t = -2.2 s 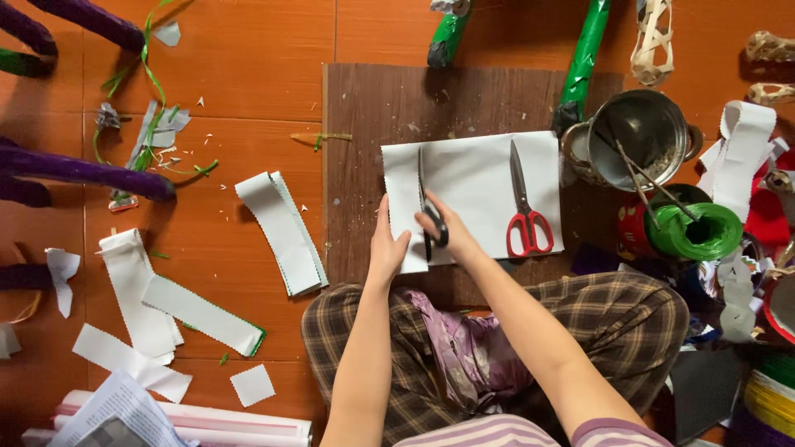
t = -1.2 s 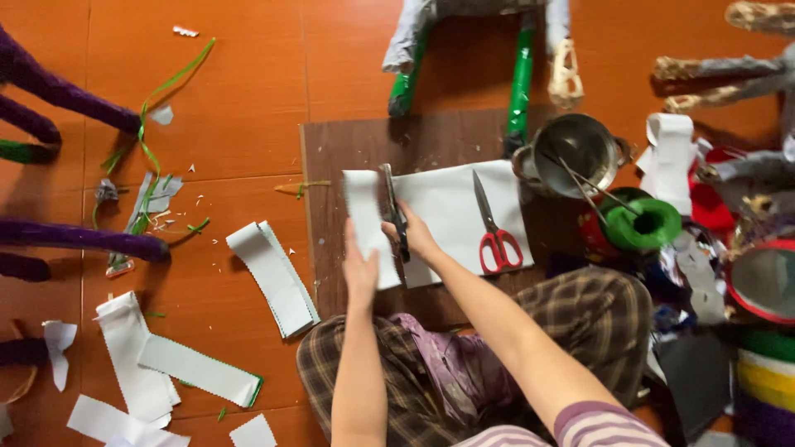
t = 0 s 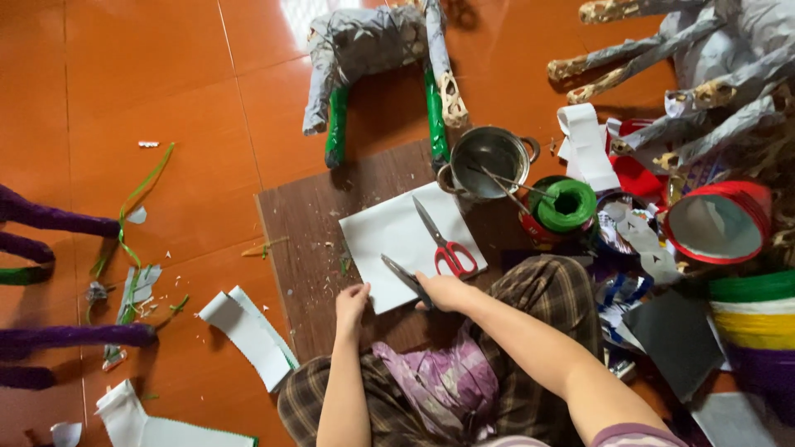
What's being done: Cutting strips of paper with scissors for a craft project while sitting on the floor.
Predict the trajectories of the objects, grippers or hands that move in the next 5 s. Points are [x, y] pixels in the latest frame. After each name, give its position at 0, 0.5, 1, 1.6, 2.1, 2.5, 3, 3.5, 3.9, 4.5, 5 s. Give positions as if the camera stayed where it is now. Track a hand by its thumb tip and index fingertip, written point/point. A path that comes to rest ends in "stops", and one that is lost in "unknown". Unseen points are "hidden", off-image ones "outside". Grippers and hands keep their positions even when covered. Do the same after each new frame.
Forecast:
black-handled pinking shears: [409, 281] [400, 282] [414, 276] [383, 321] [383, 318] [377, 308] [376, 302] [365, 290] [356, 272] [349, 264] [377, 270]
folded white paper sheet: [407, 246] [392, 246] [366, 238] [356, 241] [362, 241] [364, 243] [369, 253] [368, 256] [366, 253] [373, 264] [393, 258]
left hand: [372, 283]/[362, 286] [374, 294]/[358, 277] [351, 296]/[325, 284] [359, 297]/[327, 285] [361, 298]/[330, 283] [358, 291]/[321, 280] [355, 288]/[317, 274] [345, 288]/[308, 268] [345, 289]/[310, 268] [346, 293]/[316, 269] [276, 318]/[234, 307]
right hand: [418, 309]/[418, 275] [412, 305]/[409, 275] [413, 303]/[416, 271] [373, 330]/[374, 309] [374, 335]/[372, 306] [366, 326]/[365, 298] [364, 316]/[367, 289] [352, 308]/[357, 276] [345, 294]/[349, 260] [334, 279]/[344, 251] [370, 291]/[368, 262]

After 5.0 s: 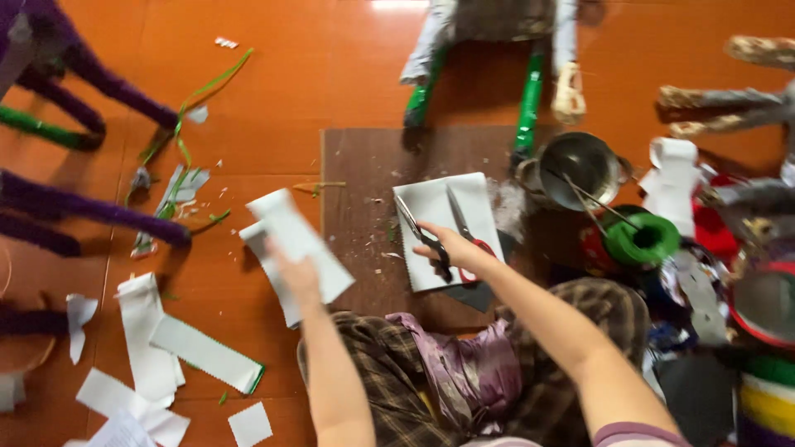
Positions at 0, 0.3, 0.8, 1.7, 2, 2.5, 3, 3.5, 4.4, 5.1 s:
black-handled pinking shears: [425, 237] [497, 249] [449, 235] [500, 212] [477, 218] [429, 301] [422, 297] [420, 289] [420, 279] [402, 249]
red-handled scissors: [466, 233] [466, 233] [454, 230] [488, 222] [495, 215] stops
folded white paper sheet: [447, 230] [447, 230] [441, 227] [390, 209] [396, 211] [401, 211] [406, 211] [415, 221] [427, 237] [414, 232]
white zigzag-edged paper strip: [302, 243] [288, 266] [278, 271] stops
left hand: [310, 254]/[274, 233] [287, 280]/[251, 256] [400, 260]/[389, 252] [372, 251]/[358, 242] [378, 252]/[362, 245] [392, 259]/[363, 237] [393, 261]/[364, 240] [401, 267]/[374, 242] [405, 275]/[381, 240] [395, 272]/[366, 239]
right hand: [414, 255]/[417, 226] [480, 268]/[485, 230] [468, 256]/[456, 231] [508, 235]/[506, 209] [476, 237]/[480, 206] [424, 312]/[422, 305] [410, 310]/[415, 307] [406, 297]/[411, 300] [408, 281]/[412, 295] [386, 250]/[392, 247]

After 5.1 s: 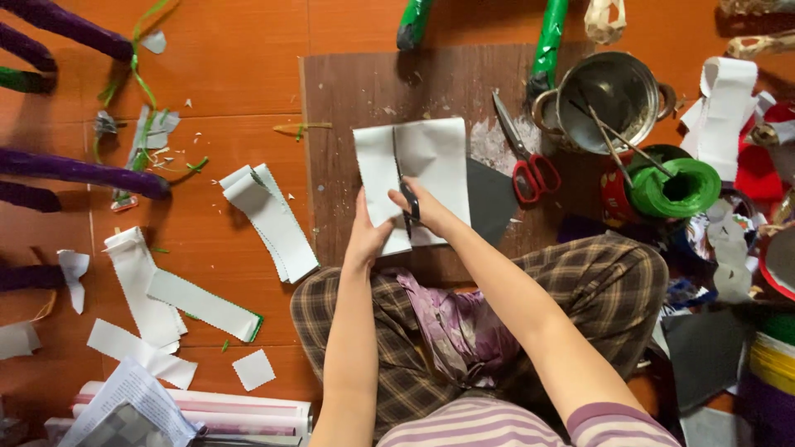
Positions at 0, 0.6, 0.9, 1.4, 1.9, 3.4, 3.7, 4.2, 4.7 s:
black-handled pinking shears: [406, 196] [396, 165] [391, 176] [457, 211] [453, 195] [465, 193] [468, 192] [471, 189] [457, 200]
folded white paper sheet: [416, 184] [409, 180] [412, 188] [449, 180] [449, 180] [418, 157] stops
left hand: [397, 223]/[366, 184] [388, 219]/[361, 180] [389, 221]/[360, 185] [293, 227]/[256, 202] [370, 198]/[350, 180] [406, 195]/[392, 182] [406, 197]/[391, 182] [407, 196]/[391, 176] [418, 199]/[395, 174]
right hand: [386, 199]/[395, 192] [371, 168]/[390, 145] [372, 182]/[388, 153] [445, 233]/[440, 189] [445, 222]/[451, 180] [448, 207]/[457, 207] [451, 199]/[456, 202] [455, 198]/[459, 192] [442, 210]/[452, 207]

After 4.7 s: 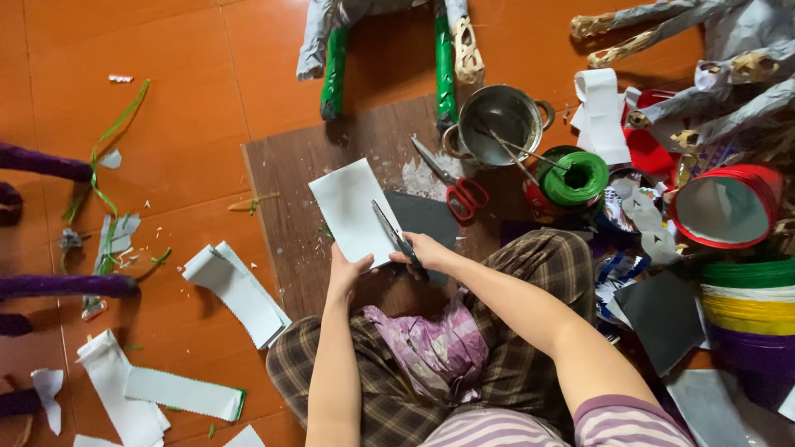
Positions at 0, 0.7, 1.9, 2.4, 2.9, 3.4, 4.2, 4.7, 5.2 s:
black-handled pinking shears: [401, 245] [390, 272] [388, 266] [390, 258] [387, 250] [390, 235] [394, 233] [472, 186] [469, 180]
folded white paper sheet: [358, 215] [317, 205] [363, 213] [372, 228] [373, 243] [398, 242] stops
left hand: [368, 253]/[344, 237] [340, 244]/[307, 236] [373, 251]/[342, 234] [378, 259]/[349, 239] [375, 262]/[342, 237] [384, 263]/[355, 235] [384, 267]/[358, 236] [248, 296]/[211, 278] [256, 285]/[224, 306]
right hand: [389, 256]/[399, 252] [382, 298]/[380, 267] [371, 279]/[377, 248] [368, 266]/[373, 241] [369, 264]/[374, 237] [374, 244]/[383, 221] [374, 240]/[385, 210] [473, 195]/[467, 177] [481, 207]/[466, 168]

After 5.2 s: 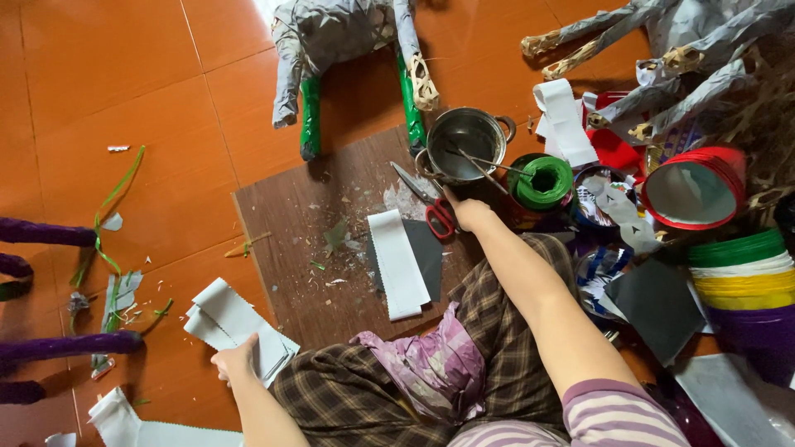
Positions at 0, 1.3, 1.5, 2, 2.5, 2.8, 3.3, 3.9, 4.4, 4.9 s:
folded white paper sheet: [397, 263] [397, 263] [397, 263] [397, 263] [397, 263] [393, 261] [386, 274] [352, 324] [502, 372] [624, 357]
white zigzag-edged paper strip: [241, 328] [240, 326] [235, 333] [190, 370] stops
left hand: [255, 333]/[226, 358] [260, 334]/[227, 347] [250, 341]/[214, 352] [207, 361]/[155, 377] [366, 292]/[363, 281] [367, 285]/[366, 273] [359, 279]/[343, 268] [349, 350]/[318, 310] outside [447, 422]/[472, 391]
right hand: [465, 221]/[445, 186] [464, 220]/[442, 188] [466, 221]/[443, 188] [444, 207]/[433, 186] [437, 212]/[428, 204] [389, 224]/[390, 215] [375, 248]/[374, 240] [392, 304]/[355, 334] [676, 342]/[645, 286] outside

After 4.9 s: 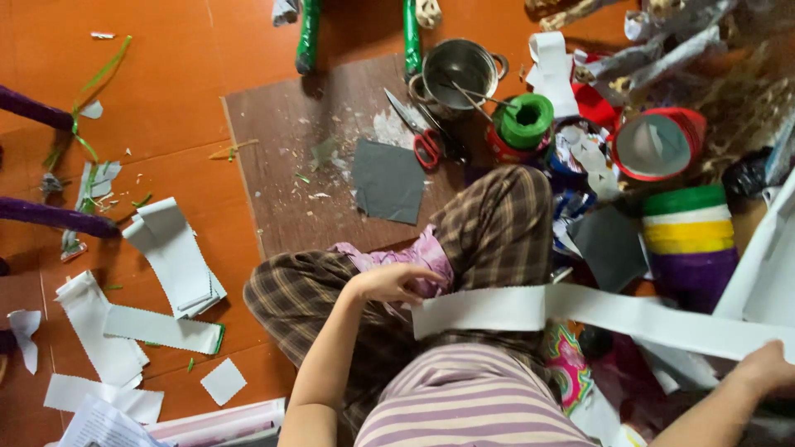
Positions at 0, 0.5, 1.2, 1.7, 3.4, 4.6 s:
folded white paper sheet: [571, 307] [456, 285] stops
paper-covered horse frame with green legs: [358, 19] [358, 19] outside [228, 110] stops
left hand: [414, 307]/[440, 283] [363, 213]/[362, 200] [356, 198]/[356, 193] [309, 191]/[317, 191] [274, 235]/[270, 240] [335, 221]/[320, 209]
right hand: [776, 335]/outside [462, 84]/[460, 76] [329, 22]/[332, 24] [351, 195]/[351, 182] [385, 124]/[388, 137] [399, 162]/[395, 157]

